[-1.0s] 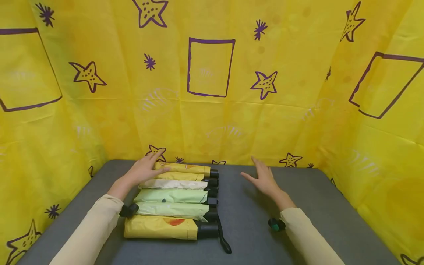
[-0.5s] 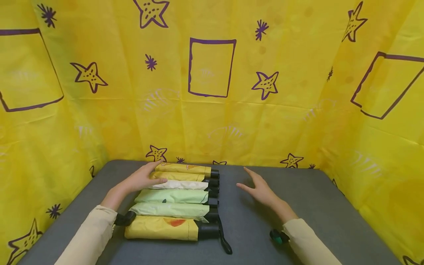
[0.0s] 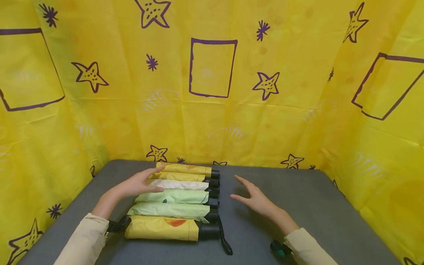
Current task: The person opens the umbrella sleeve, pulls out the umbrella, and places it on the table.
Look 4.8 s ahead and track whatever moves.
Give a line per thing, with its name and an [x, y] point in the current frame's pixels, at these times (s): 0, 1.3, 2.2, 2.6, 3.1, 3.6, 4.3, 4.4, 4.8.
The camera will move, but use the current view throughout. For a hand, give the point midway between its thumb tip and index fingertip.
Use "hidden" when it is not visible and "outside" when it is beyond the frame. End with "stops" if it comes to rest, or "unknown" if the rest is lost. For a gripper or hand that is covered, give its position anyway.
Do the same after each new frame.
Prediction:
left hand: [161, 178] [150, 205] [140, 225] [139, 228] [140, 230] [139, 230] stops
right hand: [231, 187] [217, 221] [212, 233] stops

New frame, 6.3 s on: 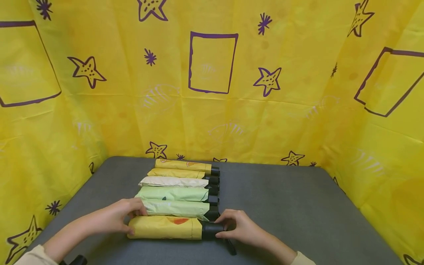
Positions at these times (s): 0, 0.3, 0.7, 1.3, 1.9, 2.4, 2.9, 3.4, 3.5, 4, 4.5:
black and yellow folded umbrella: [211, 230] [212, 231] [214, 231] [215, 230] [219, 230] [224, 226] [225, 225] [228, 223] [229, 223] [238, 221] [252, 219]
right hand: [212, 233] [212, 233] [218, 233] [215, 233] [222, 232] [234, 228] [244, 225] [255, 218] [258, 217] [272, 211] [290, 208]

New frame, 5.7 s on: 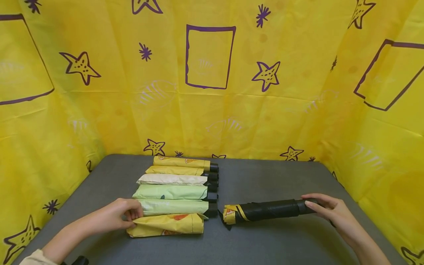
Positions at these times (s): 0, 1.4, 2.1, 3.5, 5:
black and yellow folded umbrella: [266, 211] [265, 219] stops
right hand: [305, 201] [297, 217] [295, 219] [262, 206] [217, 208]

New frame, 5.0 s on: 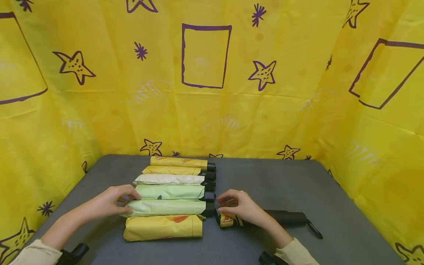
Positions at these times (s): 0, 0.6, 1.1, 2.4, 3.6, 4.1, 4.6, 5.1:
right hand: [215, 207] [207, 209] [205, 212] [204, 210] [206, 210] [206, 210] [207, 210] [209, 207]

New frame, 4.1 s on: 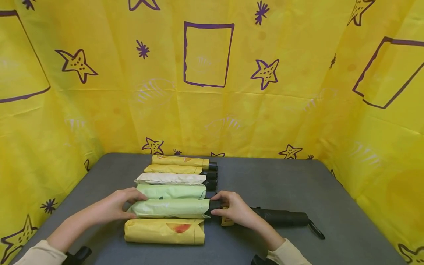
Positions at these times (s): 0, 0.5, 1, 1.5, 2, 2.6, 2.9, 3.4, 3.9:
black and yellow folded umbrella: [215, 206] [214, 206] [214, 203] [216, 202] [217, 203] [217, 203] [219, 202] [222, 200] [227, 198]
right hand: [207, 209] [208, 209] [210, 206] [215, 204] [215, 204] [215, 204] [217, 204] [223, 199] [236, 194]

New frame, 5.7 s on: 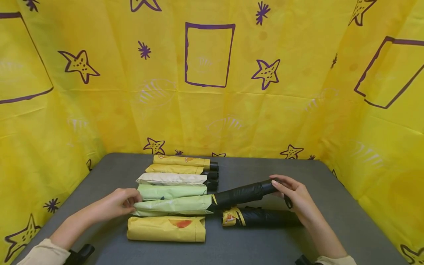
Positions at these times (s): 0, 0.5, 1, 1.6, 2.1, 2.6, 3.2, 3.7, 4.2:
black and yellow folded umbrella: [240, 196] [251, 193] [258, 193] [263, 195] [264, 196] [265, 200] stops
right hand: [270, 181] [286, 178] [294, 180] [297, 182] [293, 188] [293, 199] [294, 207] stops

